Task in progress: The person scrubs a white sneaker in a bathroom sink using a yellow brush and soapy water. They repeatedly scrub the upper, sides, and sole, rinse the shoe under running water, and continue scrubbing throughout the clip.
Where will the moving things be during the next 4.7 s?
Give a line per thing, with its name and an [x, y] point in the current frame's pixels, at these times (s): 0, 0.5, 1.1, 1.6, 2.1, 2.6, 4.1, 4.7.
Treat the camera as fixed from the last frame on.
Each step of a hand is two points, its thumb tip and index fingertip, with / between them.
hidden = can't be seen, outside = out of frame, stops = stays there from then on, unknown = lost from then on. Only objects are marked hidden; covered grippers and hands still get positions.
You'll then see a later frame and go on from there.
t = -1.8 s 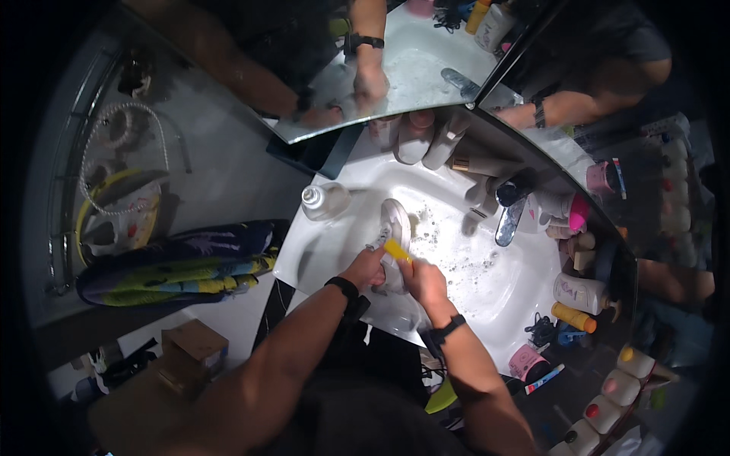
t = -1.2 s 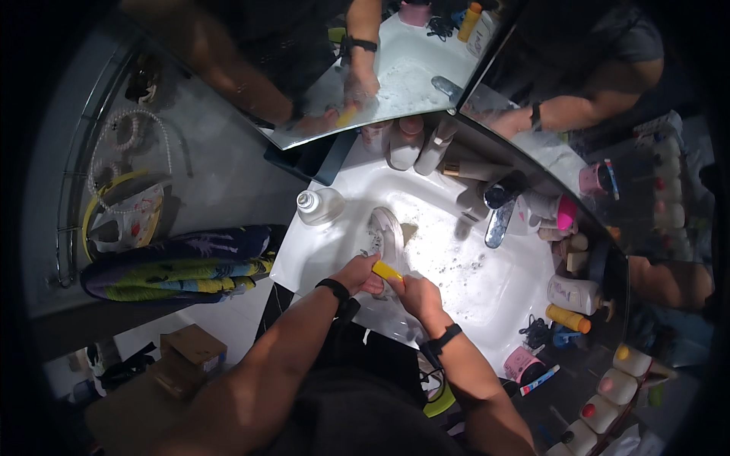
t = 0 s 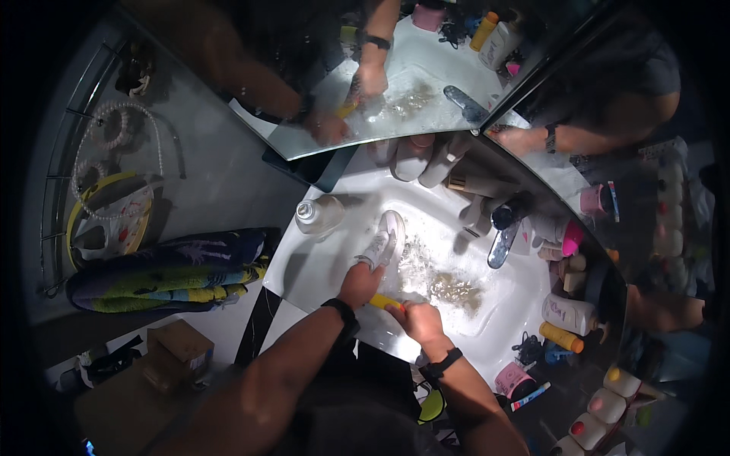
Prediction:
white sneaker: [380, 247] [385, 252] [399, 251] [399, 254] [399, 257] [388, 284] [386, 288] [383, 278]
yellow scrub brush: [387, 303] [429, 225] [429, 272] [439, 251] [453, 274] [433, 290] [377, 282] [391, 288]
left hand: [382, 266]/[373, 266] [386, 271]/[378, 270] [394, 270]/[388, 257] [396, 272]/[394, 257] [389, 276]/[388, 260] [391, 309]/[384, 300] [389, 316]/[376, 314] [388, 312]/[373, 311]
right hand: [391, 313]/[407, 321] [426, 236]/[434, 248] [430, 276]/[430, 293] [437, 259]/[416, 280] [454, 287]/[449, 298] [437, 298]/[441, 310] [390, 283]/[405, 286] [403, 287]/[420, 293]

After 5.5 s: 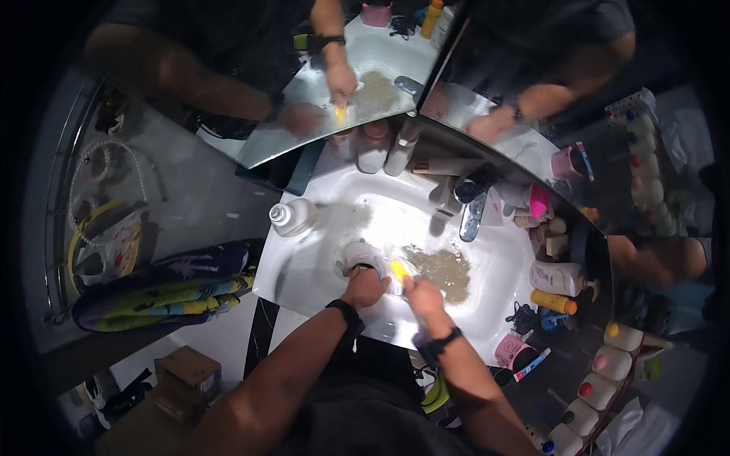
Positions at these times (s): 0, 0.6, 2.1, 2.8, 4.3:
white sneaker: [371, 264] [382, 275] [381, 259] [399, 261] [361, 259]
yellow scrub brush: [400, 271] [407, 274] [389, 266] [448, 285] [459, 312]
left hand: [388, 276]/[374, 280] [384, 269]/[373, 270] [375, 244]/[379, 254] [398, 277]/[401, 267] [347, 256]/[351, 252]
right hand: [401, 274]/[409, 288] [404, 275]/[408, 288] [399, 275]/[393, 285] [444, 292]/[443, 308] [454, 319]/[449, 338]

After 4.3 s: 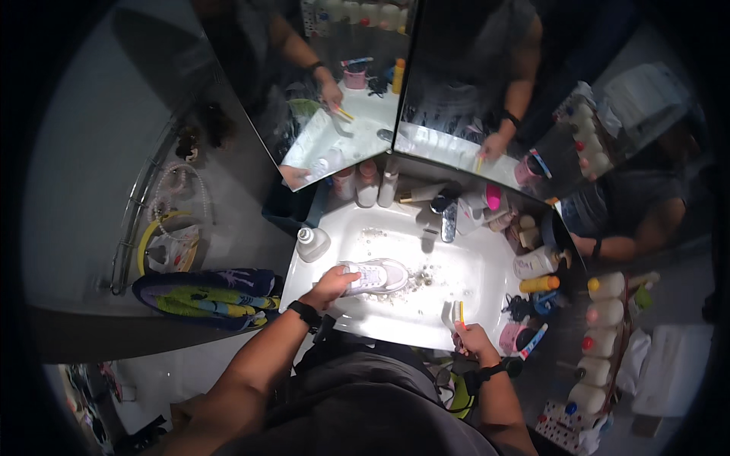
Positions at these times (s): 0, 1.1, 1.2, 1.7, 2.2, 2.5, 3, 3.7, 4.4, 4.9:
white sneaker: [368, 277] [335, 296] [336, 297] [320, 295] [334, 292] [337, 291] [336, 292] [328, 295] [326, 294] [347, 301]
yellow scrub brush: [460, 315] [479, 345] hidden hidden hidden hidden hidden hidden hidden [479, 344]
clear soap pump bottle: [311, 243] [311, 243] [311, 243] [315, 246] [380, 270] [378, 302] [367, 309] [353, 276] [311, 243] [311, 243]
left hand: [356, 274]/[360, 274] [329, 291]/[331, 293] [330, 291]/[331, 292] [330, 291]/[325, 290] [330, 284]/[335, 286] [331, 284]/[335, 287] [332, 283]/[336, 285] [334, 296]/[331, 292] [329, 297]/[334, 297] [341, 288]/[346, 297]
right hand: [456, 321]/[455, 340] [492, 355]/[494, 356] [468, 340]/[472, 344] [301, 246]/[316, 229] [366, 276]/[382, 261] [368, 305]/[382, 291] [360, 311]/[373, 295] [340, 281]/[349, 258] [354, 254]/[358, 233] [485, 354]/[495, 354]

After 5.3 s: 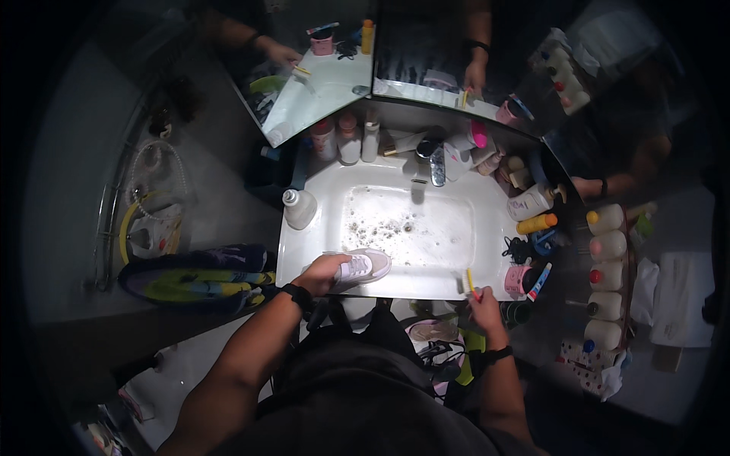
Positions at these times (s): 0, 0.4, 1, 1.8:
yellow scrub brush: [470, 284] [355, 250] [367, 252] [386, 261]
left hand: [349, 257]/[359, 261] [354, 264]/[358, 269] [356, 273]/[360, 274] [358, 269]/[360, 272]
right hand: [471, 297]/[478, 297] [364, 262]/[365, 255] [377, 263]/[378, 258] [388, 270]/[391, 265]

